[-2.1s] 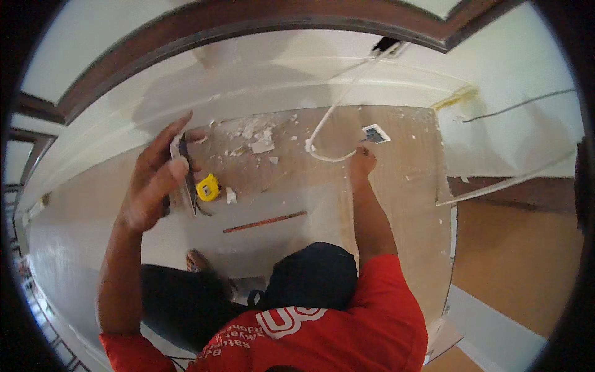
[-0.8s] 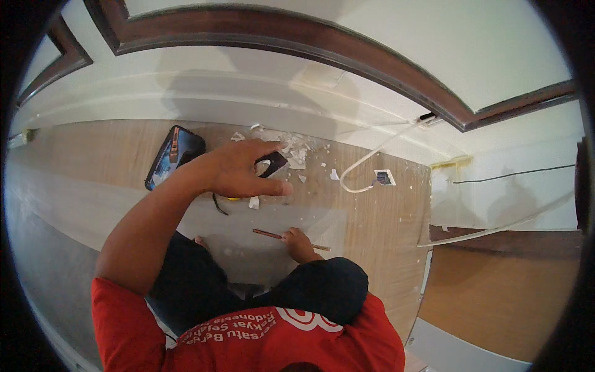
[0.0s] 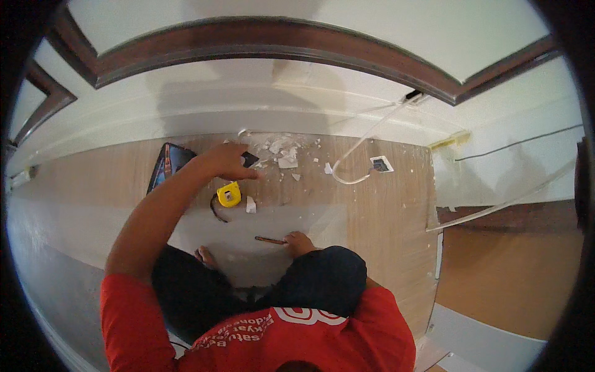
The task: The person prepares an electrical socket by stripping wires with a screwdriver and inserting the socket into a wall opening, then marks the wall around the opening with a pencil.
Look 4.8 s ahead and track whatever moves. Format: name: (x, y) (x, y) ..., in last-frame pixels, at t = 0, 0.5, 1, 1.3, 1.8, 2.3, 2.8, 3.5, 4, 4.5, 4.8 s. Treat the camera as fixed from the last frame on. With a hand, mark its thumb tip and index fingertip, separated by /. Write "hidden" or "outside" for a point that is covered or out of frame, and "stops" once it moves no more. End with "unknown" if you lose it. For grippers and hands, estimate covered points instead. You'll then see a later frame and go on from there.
orange hacksaw blade: (288, 243) (332, 218) (337, 153) (329, 139) (320, 141) (310, 143) (315, 142) (299, 137) stops
black square socket frame: (246, 160) (273, 180) (256, 185) stops
left hand: (257, 179)/(245, 149) (278, 195)/(269, 169) (286, 175)/(275, 165) (300, 112)/(306, 115) (313, 90)/(317, 86) (311, 85)/(317, 81) (327, 97)/(323, 81) (321, 96)/(319, 81) (323, 96)/(323, 86) stops
right hand: (286, 246)/(284, 241) (317, 230)/(313, 220) (329, 133)/(324, 132) (316, 117)/(317, 104) (325, 103)/(324, 85) (318, 90)/(312, 86) (325, 85)/(317, 85) (321, 87)/(313, 85) stops

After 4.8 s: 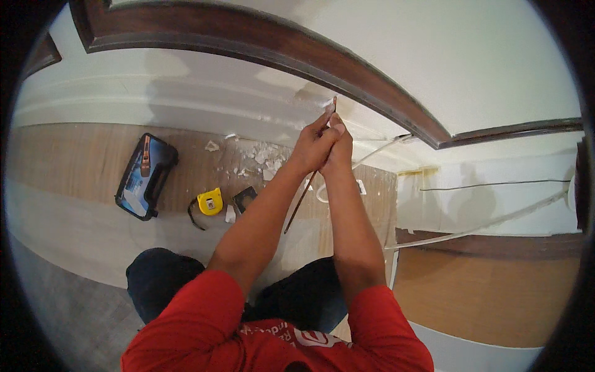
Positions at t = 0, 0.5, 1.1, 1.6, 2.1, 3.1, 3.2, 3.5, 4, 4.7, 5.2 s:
orange hacksaw blade: (317, 168) (314, 167) (316, 168) (315, 168) (312, 169) (307, 170) stops
left hand: (339, 128)/(333, 113) (337, 127)/(332, 111) (337, 130)/(332, 111) (334, 131)/(330, 112) (331, 129)/(325, 112) (328, 127)/(326, 116) (328, 127)/(327, 116) (326, 127)/(323, 114) stops
right hand: (334, 115)/(324, 111) (332, 115)/(323, 112) (333, 116)/(324, 114) (326, 121)/(317, 120) (327, 117)/(318, 116) (324, 121)/(317, 118) (324, 120)/(316, 117) (322, 119)/(313, 116) (322, 119)/(312, 116) (321, 121)/(316, 123) (318, 121)/(311, 120)

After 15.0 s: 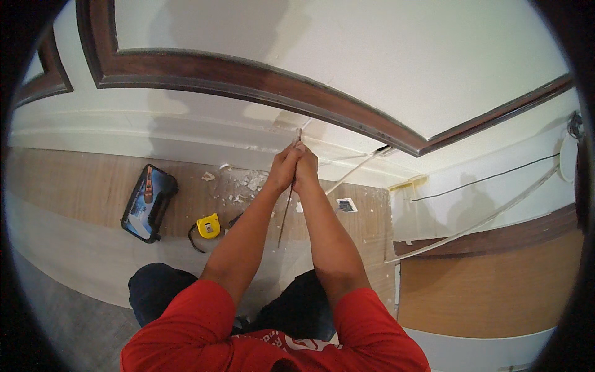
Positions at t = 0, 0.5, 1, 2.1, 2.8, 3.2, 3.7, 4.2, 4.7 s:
orange hacksaw blade: (291, 189) (293, 189) (294, 189) (293, 189) (270, 179) (248, 177) (310, 178) (313, 178) (298, 193)
left hand: (300, 149)/(299, 142) (300, 146)/(303, 144) (303, 147)/(305, 145) (302, 146)/(302, 145) (295, 148)/(287, 148) (276, 154)/(257, 153) (297, 281)/(297, 252) (287, 291)/(296, 259) (291, 304)/(307, 270)
right hand: (297, 146)/(290, 146) (298, 146)/(291, 147) (299, 143)/(292, 146) (299, 143)/(291, 146) (288, 143)/(282, 143) (277, 136)/(268, 134) (281, 137)/(280, 134) (301, 141)/(300, 142) (295, 142)/(293, 150)

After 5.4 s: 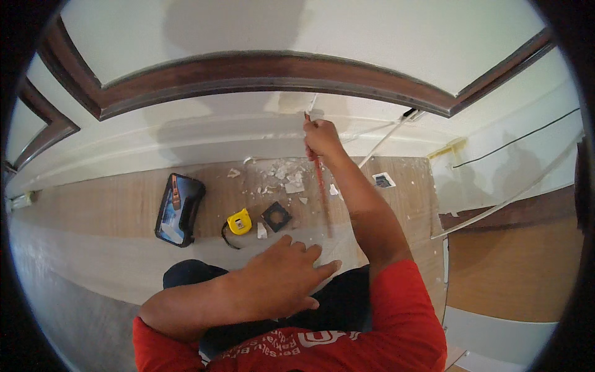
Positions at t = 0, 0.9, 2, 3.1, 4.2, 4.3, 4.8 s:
orange hacksaw blade: (320, 175) (330, 169) (313, 177) (278, 168) (260, 169) stops
left hand: (313, 304)/(333, 265) (309, 310)/(338, 273) (309, 315)/(341, 278) (304, 312)/(329, 273) (290, 320)/(318, 279) (291, 320)/(318, 279) (295, 323)/(324, 284)
right hand: (304, 122)/(302, 130) (307, 119)/(303, 124) (305, 126)/(300, 132) (300, 116)/(290, 117) (279, 115)/(269, 127) (282, 115)/(272, 125) (276, 117)/(267, 123)

